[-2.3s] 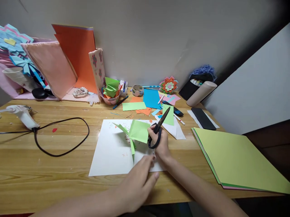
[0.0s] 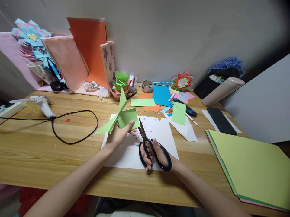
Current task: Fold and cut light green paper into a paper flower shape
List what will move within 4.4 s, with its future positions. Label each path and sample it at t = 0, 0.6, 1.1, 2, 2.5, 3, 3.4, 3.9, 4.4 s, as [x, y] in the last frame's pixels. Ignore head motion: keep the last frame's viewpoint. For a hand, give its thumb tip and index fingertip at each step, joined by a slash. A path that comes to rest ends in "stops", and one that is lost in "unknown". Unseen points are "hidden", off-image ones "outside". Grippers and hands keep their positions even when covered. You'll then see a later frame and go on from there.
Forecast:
folded light green paper flower: [123, 118] [123, 118] [121, 116] [121, 116] [123, 117] [122, 117] [122, 117] [124, 118] [130, 122]
black scissors: [149, 147] [147, 146] [142, 140] [140, 137] [141, 135] [141, 137] [141, 137] [141, 135] [153, 123]
left hand: [135, 120]/[132, 121] [136, 119]/[131, 120] [132, 118]/[128, 116] [132, 118]/[130, 117] [134, 120]/[132, 119] [133, 120]/[131, 120] [133, 120]/[132, 120] [134, 121]/[133, 122] [140, 128]/[139, 127]
right hand: [154, 138]/[142, 155] [148, 144]/[144, 155] [140, 137]/[139, 149] [140, 132]/[136, 144] [139, 133]/[137, 142] [140, 132]/[136, 143] [137, 134]/[135, 143] [137, 133]/[135, 142] [148, 120]/[144, 128]

